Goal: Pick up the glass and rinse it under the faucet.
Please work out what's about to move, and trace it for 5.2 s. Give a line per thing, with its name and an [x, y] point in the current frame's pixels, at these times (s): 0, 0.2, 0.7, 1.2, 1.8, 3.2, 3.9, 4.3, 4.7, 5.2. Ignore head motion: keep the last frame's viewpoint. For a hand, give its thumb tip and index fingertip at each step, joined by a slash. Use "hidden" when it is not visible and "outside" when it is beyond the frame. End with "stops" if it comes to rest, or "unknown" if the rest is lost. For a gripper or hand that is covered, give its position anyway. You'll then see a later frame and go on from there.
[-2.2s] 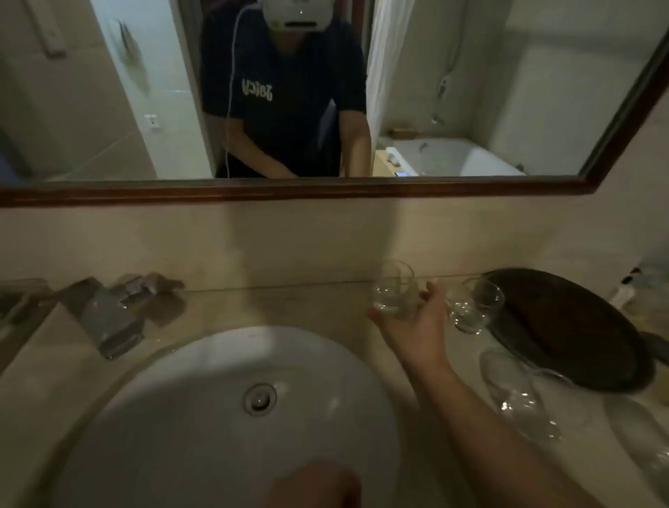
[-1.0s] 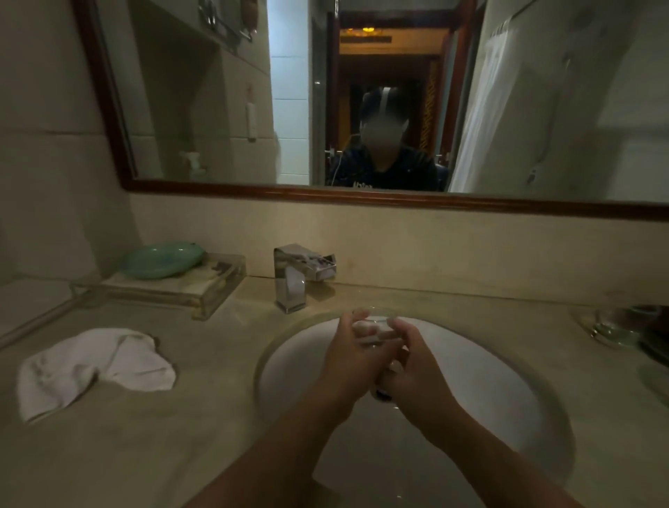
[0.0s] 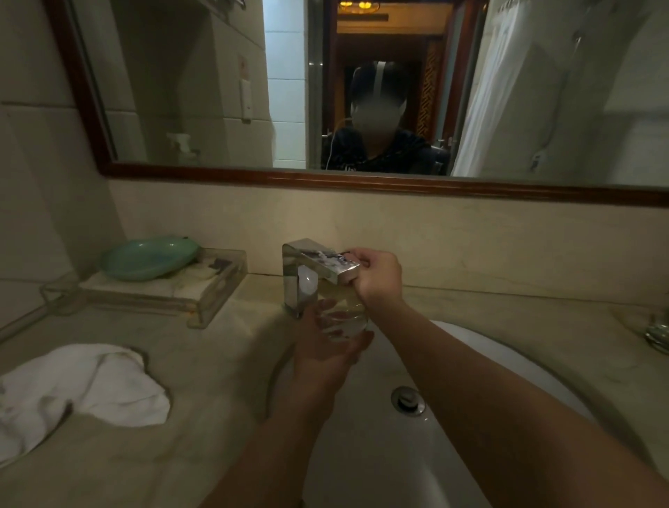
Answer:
small clear drinking glass: [343, 311] [342, 311] [357, 344] [348, 349] [338, 342] [388, 372] [380, 395] [381, 384] [374, 388] [381, 387]
left hand: [372, 330]/[339, 300] [371, 328]/[339, 299] [373, 354]/[367, 340] [360, 359]/[358, 349] [366, 357]/[349, 358] [385, 405]/[384, 354] [390, 437]/[404, 381] [388, 424]/[404, 374] [382, 429]/[397, 378] [408, 427]/[403, 366]
right hand: [347, 263]/[340, 261] [347, 259]/[341, 262] [373, 356]/[344, 339] [347, 371]/[336, 360] [361, 361]/[337, 356] [420, 393]/[382, 364] [394, 439]/[387, 433] [393, 427]/[383, 415] [391, 422]/[381, 413] [383, 396]/[386, 399]

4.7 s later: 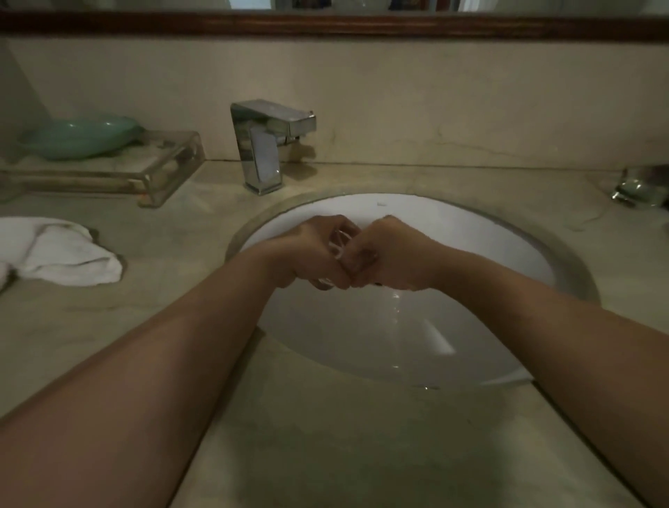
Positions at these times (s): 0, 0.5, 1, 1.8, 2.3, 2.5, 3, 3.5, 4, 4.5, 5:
small clear drinking glass: [339, 251] [344, 247] [341, 252] [344, 243] [348, 235] [346, 235] [353, 248] [353, 235] [355, 227] [347, 229] [353, 237]
left hand: [346, 286]/[363, 243] [370, 280]/[367, 230] [354, 290]/[364, 236] [360, 284]/[358, 241] [364, 273]/[364, 230] [364, 278]/[362, 237] [349, 287]/[356, 260] [347, 277]/[354, 235] [350, 269]/[357, 214] [346, 272]/[348, 229] [347, 281]/[355, 237]
right hand: [354, 279]/[344, 272] [344, 252]/[348, 256] [351, 278]/[341, 267] [351, 272]/[342, 264] [357, 256]/[363, 249] [354, 256]/[348, 247] [356, 275]/[342, 261] [359, 268]/[341, 258] [362, 258]/[348, 246] [344, 253]/[335, 250] [351, 271]/[340, 260]

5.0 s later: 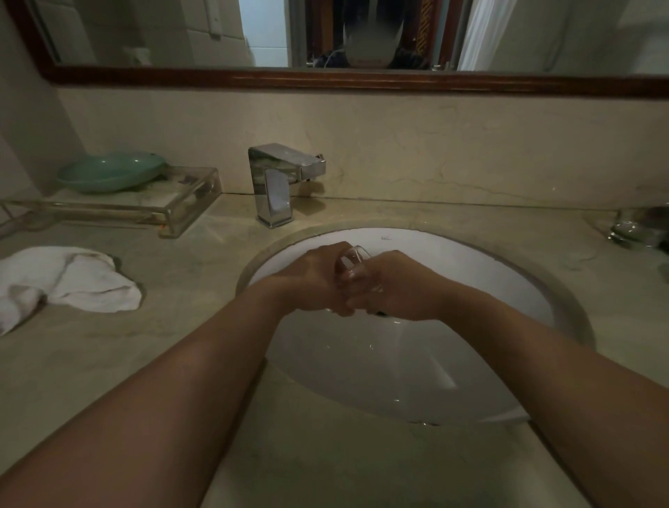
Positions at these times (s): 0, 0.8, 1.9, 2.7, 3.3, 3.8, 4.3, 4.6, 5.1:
small clear drinking glass: [356, 270] [360, 260] [358, 267] [357, 269] [356, 256] stops
left hand: [350, 312]/[359, 270] [351, 300]/[357, 257] [355, 307]/[359, 268] [353, 308]/[361, 271] [352, 298]/[354, 246] [353, 295]/[353, 248] [348, 297]/[355, 253] [353, 284]/[357, 237] [349, 297]/[356, 248]
right hand: [354, 303]/[344, 292] [353, 287]/[343, 279] [376, 297]/[345, 283] [358, 305]/[342, 292] [353, 284]/[342, 284] [348, 295]/[340, 282] [353, 291]/[340, 280] [349, 282]/[349, 280] [355, 293]/[343, 286]

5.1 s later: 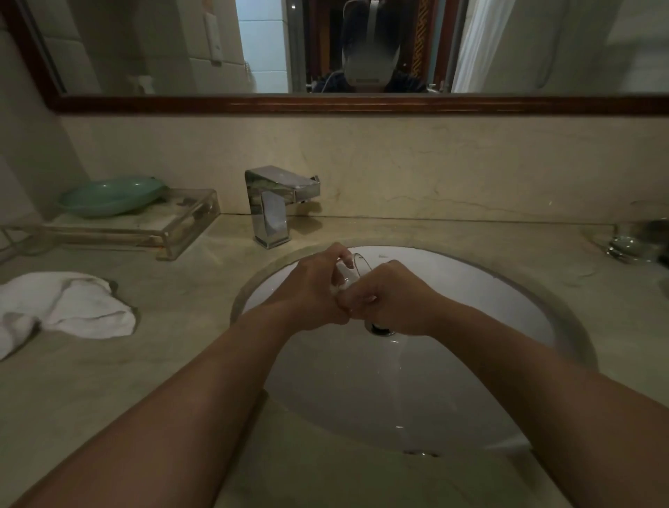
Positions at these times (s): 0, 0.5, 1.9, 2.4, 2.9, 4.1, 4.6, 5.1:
small clear drinking glass: [353, 277] [357, 277] [353, 280] [366, 297] [364, 284] [308, 251] [308, 263] [311, 271]
left hand: [346, 318]/[352, 267] [354, 313]/[363, 253] [346, 318]/[346, 269] [332, 281]/[365, 257] [353, 302]/[357, 257] [284, 218]/[319, 245] unknown
right hand: [352, 313]/[340, 306] [363, 305]/[349, 296] [342, 312]/[339, 299] [373, 291]/[365, 308] [380, 257]/[354, 284] [323, 206]/[314, 214] [296, 228]/[301, 238] [307, 229]/[301, 234]

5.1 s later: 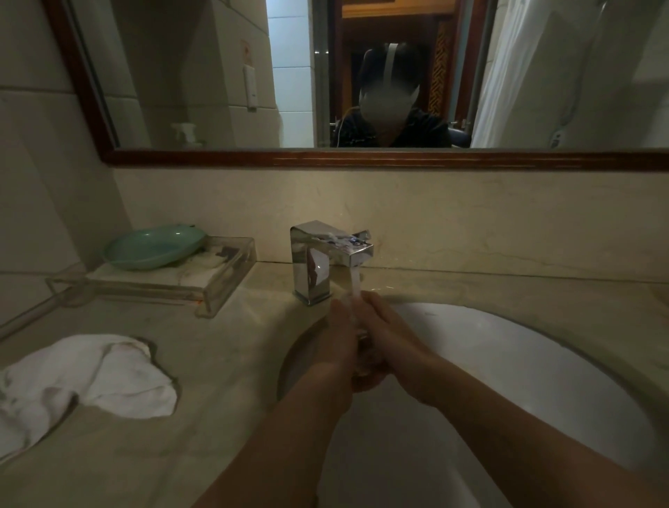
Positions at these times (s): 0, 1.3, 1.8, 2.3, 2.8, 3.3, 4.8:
left hand: [349, 302]/[365, 317] [343, 295]/[376, 331] [347, 293]/[384, 342] [350, 292]/[378, 337] [360, 287]/[378, 324] [333, 292]/[370, 329] [355, 293]/[379, 330]
right hand: [357, 292]/[348, 294] [360, 286]/[347, 293] [376, 287]/[346, 310] [366, 288]/[346, 314] [370, 291]/[347, 309] [364, 290]/[345, 305] [371, 291]/[345, 319]

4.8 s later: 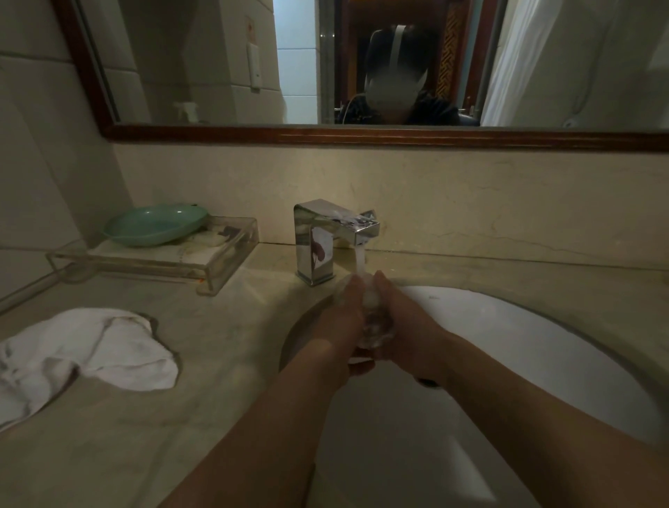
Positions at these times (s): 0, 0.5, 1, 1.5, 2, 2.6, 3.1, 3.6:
small clear drinking glass: [369, 314] [367, 312] [364, 314] [367, 317] [366, 319] [365, 317] [357, 299] [318, 286]
left hand: [359, 272]/[382, 310] [373, 272]/[385, 307] [352, 270]/[373, 304] [372, 273]/[381, 306] [370, 268]/[380, 302] [386, 343]/[377, 320] [384, 317]/[366, 306] [364, 297]/[316, 274]
right hand: [376, 271]/[348, 299] [373, 277]/[347, 291] [380, 270]/[357, 287] [382, 271]/[359, 288] [368, 276]/[357, 289] [381, 277]/[374, 226] [379, 285]/[367, 221] [356, 279]/[335, 274]

